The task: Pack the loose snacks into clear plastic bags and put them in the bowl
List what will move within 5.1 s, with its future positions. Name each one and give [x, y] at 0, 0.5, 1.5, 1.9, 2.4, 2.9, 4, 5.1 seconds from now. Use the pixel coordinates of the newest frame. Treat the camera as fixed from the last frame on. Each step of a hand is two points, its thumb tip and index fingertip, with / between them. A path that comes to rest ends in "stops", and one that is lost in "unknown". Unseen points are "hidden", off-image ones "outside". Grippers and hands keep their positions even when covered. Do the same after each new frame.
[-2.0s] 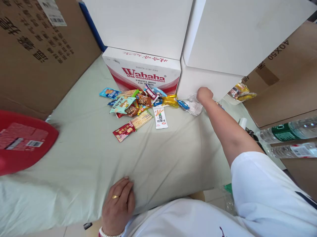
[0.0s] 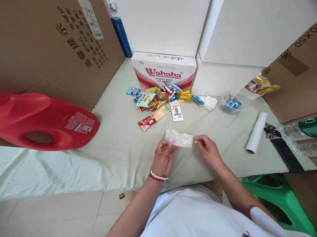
clear plastic bag: [179, 138] [182, 143] [181, 143] [181, 145] [189, 154] [187, 143] [187, 142] [185, 144]
left hand: [173, 143]/[168, 145] [175, 148]/[172, 151] [169, 141]/[172, 144] [167, 144]/[163, 151] [151, 136]/[156, 138] [180, 148]/[179, 141] [176, 147]/[178, 147] [177, 145]/[175, 140]
right hand: [194, 142]/[195, 143] [189, 139]/[189, 141] [194, 145]/[197, 149] [200, 147]/[203, 149] [197, 147]/[197, 146] [190, 148]/[191, 148] [195, 150]/[197, 151] [196, 133]/[197, 135]

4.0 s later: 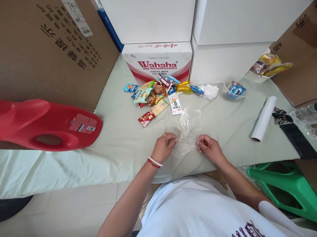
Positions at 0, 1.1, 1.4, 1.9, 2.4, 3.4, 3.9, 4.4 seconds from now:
clear plastic bag: [187, 135] [185, 137] [188, 136] [183, 135] [184, 139] [181, 143] [182, 144] [184, 142]
brown snack packets: [156, 93] [156, 93] [156, 93] [156, 93] [156, 93] [154, 93] [152, 102] [151, 104]
yellow-green wafer packet: [159, 107] [159, 107] [159, 107] [159, 107] [159, 107] [159, 107] [159, 107] [160, 115]
left hand: [176, 140]/[178, 141] [176, 139]/[174, 134] [179, 135]/[178, 128] [162, 137]/[154, 126] [155, 136]/[148, 128] [172, 142]/[168, 128] stops
right hand: [196, 142]/[198, 143] [195, 125]/[197, 127] [200, 128]/[204, 130] [202, 124]/[205, 128] [205, 128]/[206, 134] [157, 89]/[158, 83] [152, 107]/[155, 103] [151, 110]/[153, 103]

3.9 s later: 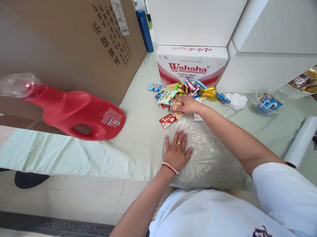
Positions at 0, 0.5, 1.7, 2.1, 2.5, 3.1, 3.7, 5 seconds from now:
clear plastic bag: [203, 153] [206, 152] [210, 153] [210, 155] [209, 155] [207, 153] [207, 152] [204, 137]
brown snack packets: [175, 104] [175, 105] [206, 145] [206, 149] [215, 147] [206, 144] [202, 144] [209, 144]
yellow-green wafer packet: [179, 115] [182, 118] [186, 115] stops
left hand: [192, 148]/[190, 133] [191, 147]/[188, 134] [191, 147]/[187, 133] [191, 147]/[187, 132] [185, 147]/[184, 133] [183, 156]/[190, 148] [184, 157]/[188, 148] [186, 137]/[184, 140]
right hand: [177, 109]/[179, 106] [175, 112]/[178, 105] [210, 141]/[207, 137] [207, 154]/[203, 141] [217, 152]/[211, 138] [212, 151]/[204, 138] [203, 149]/[198, 134] [226, 136]/[222, 138]

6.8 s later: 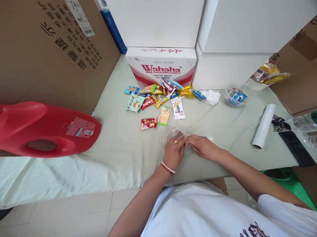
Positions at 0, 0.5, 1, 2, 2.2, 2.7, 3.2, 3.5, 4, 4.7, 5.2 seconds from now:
clear plastic bag: [185, 138] [182, 139] [180, 138] [188, 136] [189, 136] [178, 135] [180, 135] [186, 134] [248, 87] [231, 89] [232, 89]
brown snack packets: [185, 140] [183, 140] [181, 139] [186, 137] [187, 137] [178, 137] [180, 136] [186, 135] [247, 87] [231, 89] [232, 89]
left hand: [183, 143]/[188, 139] [167, 134]/[164, 129] unknown
right hand: [191, 145]/[186, 147] [191, 146]/[179, 140] [188, 147]/[176, 147] [197, 134]/[196, 128] [200, 135]/[200, 134] [185, 132]/[178, 132] [188, 134]/[182, 133] [186, 136]/[182, 131] [248, 93]/[253, 89] [232, 81]/[235, 81] [218, 88]/[218, 89]

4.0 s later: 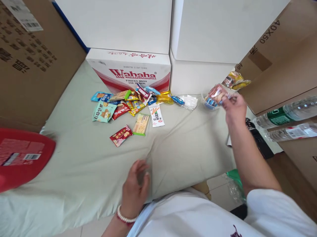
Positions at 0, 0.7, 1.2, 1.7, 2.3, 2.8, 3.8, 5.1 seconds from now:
clear plastic bag: [219, 93] [207, 95] stops
brown snack packets: [218, 93] [207, 95] stops
clear plastic bag: hidden hidden hidden [194, 101] [194, 101] [195, 103] hidden [169, 142]
mint green snack packet: [104, 112] [104, 112] [104, 112] [104, 112] [104, 112] [104, 112] [117, 112] [137, 120]
light blue snack packet: [101, 97] [101, 97] [101, 97] [101, 97] [101, 97] [101, 97] [105, 97] [119, 107]
left hand: [147, 173]/[141, 159] [136, 182]/[138, 172] [137, 183]/[141, 174] [137, 184]/[141, 176] [135, 186]/[140, 180] [132, 187]/[137, 183] [108, 98]/[109, 96] [171, 150]/[168, 150]
right hand: [219, 99]/[223, 96] [207, 87]/[210, 87] [195, 94]/[195, 94] [195, 100]/[196, 100] [195, 100]/[195, 100] [198, 102]/[196, 102] unknown

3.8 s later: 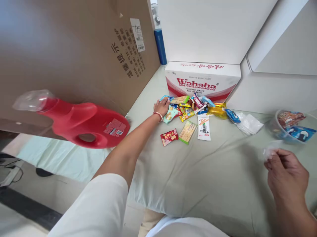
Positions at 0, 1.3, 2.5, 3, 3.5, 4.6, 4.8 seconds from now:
clear plastic bag: hidden [217, 166] [215, 168] [219, 167] [210, 163] [193, 174] [191, 177]
mint green snack packet: [170, 113] [187, 127] stops
light blue snack packet: [166, 99] [173, 109] stops
left hand: [168, 101]/[168, 99] [219, 178]/[214, 174] [214, 174]/[211, 170] [214, 166]/[211, 165] [196, 155]/[189, 154] [186, 183]/[185, 180] [178, 176]/[183, 175]

